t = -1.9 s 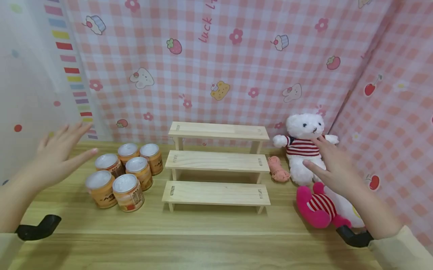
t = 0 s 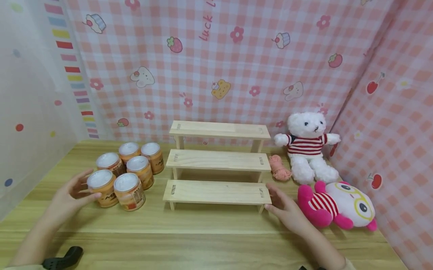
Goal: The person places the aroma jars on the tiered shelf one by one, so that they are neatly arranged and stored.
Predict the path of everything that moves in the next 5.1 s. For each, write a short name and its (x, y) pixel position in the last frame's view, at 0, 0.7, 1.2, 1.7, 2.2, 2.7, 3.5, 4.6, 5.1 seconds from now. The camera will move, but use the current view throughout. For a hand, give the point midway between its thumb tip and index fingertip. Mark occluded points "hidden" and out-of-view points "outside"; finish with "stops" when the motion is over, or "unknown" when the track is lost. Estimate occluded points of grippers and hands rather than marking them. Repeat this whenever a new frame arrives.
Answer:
orange aroma jar with silver lid: (104, 188) (103, 188) (102, 187) (94, 179) (94, 170) (120, 157) (176, 148) (230, 118) (233, 116)
left hand: (101, 178) (106, 178) (106, 177) (97, 169) (99, 161) (123, 147) (178, 138) (230, 110) (233, 107)

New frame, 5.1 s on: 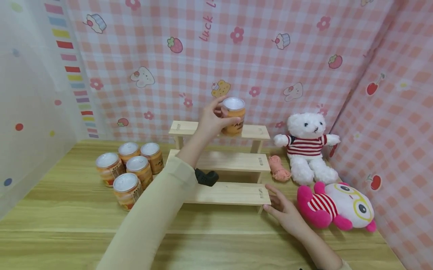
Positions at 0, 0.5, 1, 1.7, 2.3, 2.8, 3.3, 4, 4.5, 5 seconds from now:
left hand: (233, 107) (232, 107) (227, 107) (209, 126) (184, 150) (159, 161) (141, 170) (132, 180) stops

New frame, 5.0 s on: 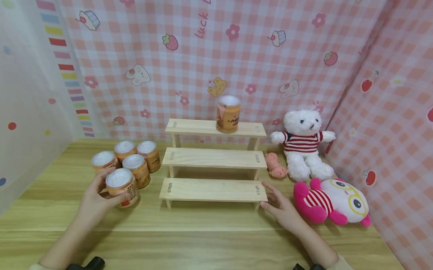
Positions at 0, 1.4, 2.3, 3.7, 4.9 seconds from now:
orange aroma jar with silver lid: (122, 187) (152, 141) (188, 114) (193, 113) (193, 113)
left hand: (126, 179) (155, 132) (189, 107) (191, 103) (139, 128)

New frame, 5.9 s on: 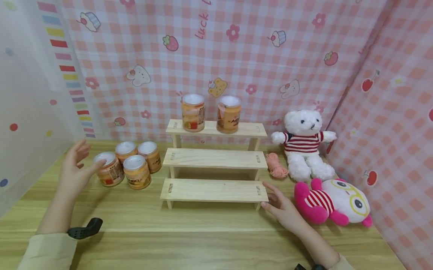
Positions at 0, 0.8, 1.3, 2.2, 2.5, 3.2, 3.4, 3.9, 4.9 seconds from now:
orange aroma jar with silver lid: (108, 169) (108, 169) (108, 169) (99, 161) (96, 156) (112, 148) (121, 149) (143, 153) (196, 147)
left hand: (98, 147) (107, 159) (108, 160) (100, 152) (97, 148) (112, 140) (121, 141) (144, 144) (195, 139)

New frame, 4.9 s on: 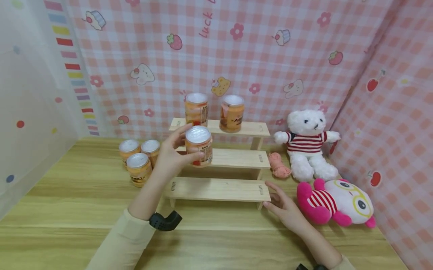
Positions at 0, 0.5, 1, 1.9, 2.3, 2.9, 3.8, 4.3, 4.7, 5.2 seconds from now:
orange aroma jar with silver lid: (199, 146) (221, 145) (232, 144) stops
left hand: (198, 138) (219, 137) (230, 136) (232, 137) (232, 136) (223, 135) (192, 152) (167, 155) (148, 156) (137, 156)

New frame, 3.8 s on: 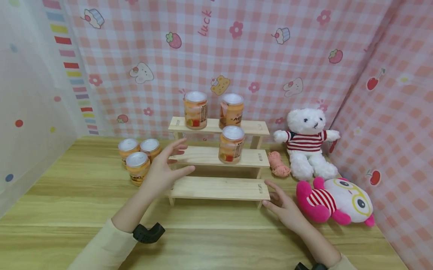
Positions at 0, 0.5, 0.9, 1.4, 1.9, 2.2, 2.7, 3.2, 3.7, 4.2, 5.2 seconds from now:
orange aroma jar with silver lid: (139, 169) (139, 169) (139, 169) (139, 169) (139, 169) (139, 169) (139, 169) (139, 170) (139, 169) (138, 161) (155, 142)
left hand: (191, 151) (167, 154) (147, 156) (136, 155) (139, 159) (139, 161) (140, 161) (140, 163) (139, 162) (140, 155) (155, 136)

